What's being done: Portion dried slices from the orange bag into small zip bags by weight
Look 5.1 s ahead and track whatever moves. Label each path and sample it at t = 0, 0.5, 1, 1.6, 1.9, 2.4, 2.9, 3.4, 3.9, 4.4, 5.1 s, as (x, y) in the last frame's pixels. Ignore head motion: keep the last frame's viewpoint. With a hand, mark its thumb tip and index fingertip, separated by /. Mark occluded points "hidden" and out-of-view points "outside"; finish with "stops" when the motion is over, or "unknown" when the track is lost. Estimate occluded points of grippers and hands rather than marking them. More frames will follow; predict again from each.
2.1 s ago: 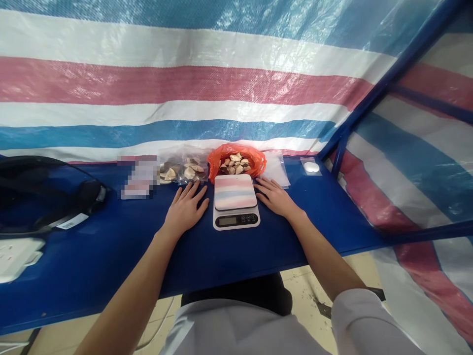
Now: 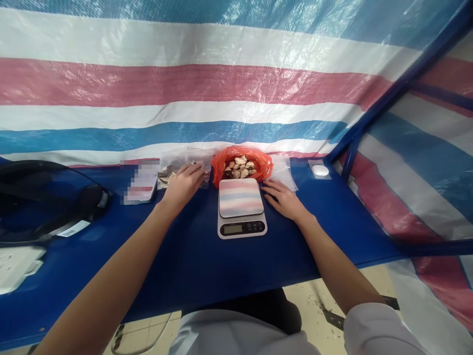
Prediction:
small clear zip bag: (197, 169) (195, 168) (229, 174) (230, 183) (230, 186) (234, 187) (228, 181) stops
left hand: (203, 175)/(208, 173) (195, 168)/(196, 163) (219, 177)/(216, 173) (218, 183)/(216, 180) (210, 182)/(205, 177) (236, 175)/(232, 185) (236, 164)/(233, 178) (239, 169)/(234, 177) (238, 173)/(234, 178) stops
right hand: (266, 196)/(259, 190) (266, 192)/(258, 186) (251, 173)/(248, 161) (248, 179)/(249, 174) (246, 181)/(246, 177) (240, 177)/(239, 173) (236, 172)/(232, 168) (236, 176)/(233, 179) stops

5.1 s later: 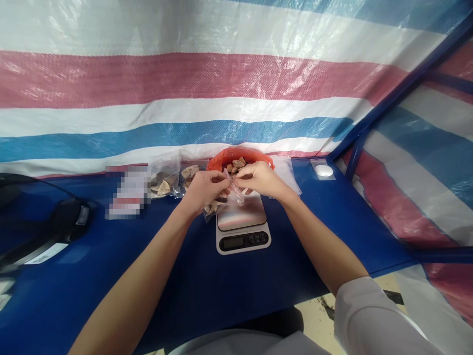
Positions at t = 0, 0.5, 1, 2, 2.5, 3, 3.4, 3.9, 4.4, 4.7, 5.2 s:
small clear zip bag: (228, 194) (226, 189) (227, 188) (229, 182) (227, 180) (224, 182) (225, 181) (227, 170) (224, 162) (224, 155) (228, 147)
left hand: (233, 183)/(231, 186) (221, 182)/(216, 186) (229, 177)/(221, 186) (236, 200)/(231, 165) (236, 188)/(234, 171) (233, 188)/(229, 173) (230, 193)/(226, 180) (219, 183)/(212, 175) (221, 169)/(213, 160) (221, 155)/(215, 151) (222, 148)/(214, 130)
right hand: (235, 184)/(234, 189) (247, 175)/(245, 180) (235, 180)/(231, 181) (237, 177)/(236, 181) (232, 169)/(230, 170) (224, 179)/(229, 186) (231, 173)/(228, 173) (245, 161)/(242, 160) (244, 145)/(240, 146) (244, 145)/(241, 147) (250, 148)/(248, 149)

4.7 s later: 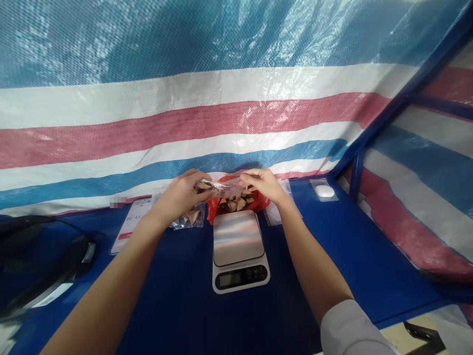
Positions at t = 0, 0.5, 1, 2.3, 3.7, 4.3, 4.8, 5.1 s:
small clear zip bag: (220, 187) (224, 179) (234, 176) (226, 173) (228, 179) (227, 177) (225, 176) (225, 174)
left hand: (216, 190)/(212, 184) (219, 181)/(212, 163) (232, 174)/(227, 171) (215, 168)/(215, 170) (230, 169)/(226, 170) (222, 164)/(222, 169) (218, 166)/(219, 170) (215, 164)/(216, 169)
right hand: (240, 176)/(237, 177) (246, 177)/(245, 178) (248, 179)/(244, 182) (245, 181)/(239, 184) (245, 187)/(241, 190) (243, 187)/(239, 188) (243, 182)/(242, 180) (244, 182)/(243, 182)

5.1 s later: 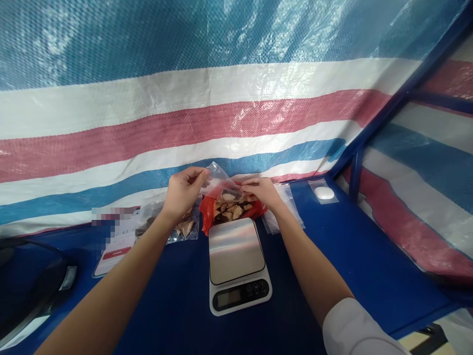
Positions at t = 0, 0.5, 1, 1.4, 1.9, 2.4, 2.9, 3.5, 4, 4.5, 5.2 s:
small clear zip bag: (220, 181) (221, 181) (217, 181) (218, 180) (213, 182) (208, 181) (207, 182) (207, 195) (218, 224) (218, 244) (204, 267)
left hand: (208, 172)/(210, 177) (210, 176)/(209, 179) (208, 174)/(209, 178) (209, 172)/(210, 175) (202, 172)/(203, 177) (196, 170)/(199, 175) (191, 168)/(195, 174) (193, 192)/(193, 192) (200, 225)/(203, 222) (194, 233)/(195, 233) (221, 241)/(219, 247)
right hand: (240, 188)/(240, 189) (245, 183)/(243, 184) (237, 189)/(235, 190) (239, 187)/(237, 187) (232, 191)/(232, 189) (234, 186)/(234, 183) (233, 185)/(233, 183) (232, 193)/(233, 190) (240, 219)/(238, 213) (239, 231)/(241, 222) (229, 238)/(228, 231)

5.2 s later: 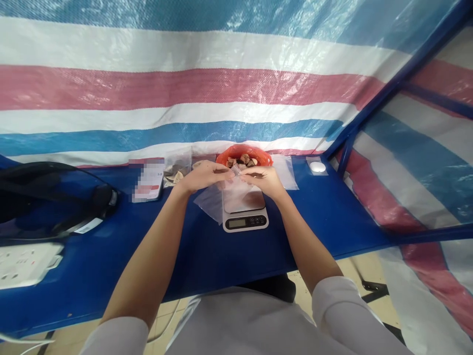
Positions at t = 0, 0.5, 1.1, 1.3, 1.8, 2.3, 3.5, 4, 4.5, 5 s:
small clear zip bag: (220, 195) (233, 181) (238, 183) (236, 189) (239, 191) (257, 189) (282, 169) stops
left hand: (236, 176)/(232, 184) (233, 164)/(233, 168) (238, 169)/(236, 171) (238, 167)/(239, 171) (242, 169)/(240, 174) (248, 170)/(248, 175) (290, 190)/(287, 187) (289, 191)/(287, 184) (287, 191)/(283, 185) (282, 186)/(279, 182)
right hand: (240, 178)/(239, 175) (253, 167)/(255, 163) (254, 166)/(253, 167) (251, 169)/(250, 169) (249, 171)/(248, 175) (260, 168)/(258, 168) (289, 153)/(288, 150) (276, 166)/(270, 163) (273, 168)/(266, 166) (284, 166)/(276, 162)

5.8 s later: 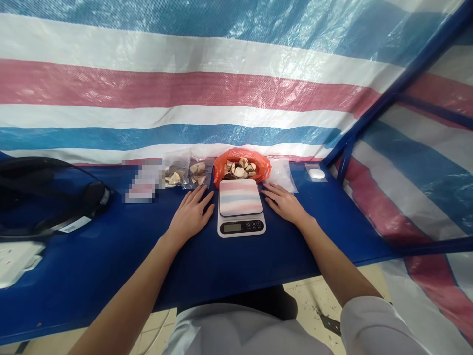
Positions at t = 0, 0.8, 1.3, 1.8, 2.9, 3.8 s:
clear zip bag of dried slices: (175, 173) (175, 173) (175, 167) (175, 171) (191, 170) (228, 188)
left hand: (213, 205)/(214, 193) (214, 205)/(214, 193) (188, 181)/(191, 165) (183, 182)/(192, 173) (205, 177)/(204, 169) (211, 187)/(209, 178)
right hand: (267, 198)/(259, 193) (265, 200)/(259, 193) (265, 197)/(257, 193) (264, 198)/(257, 193) (258, 192)/(248, 188) (242, 179)/(241, 174)

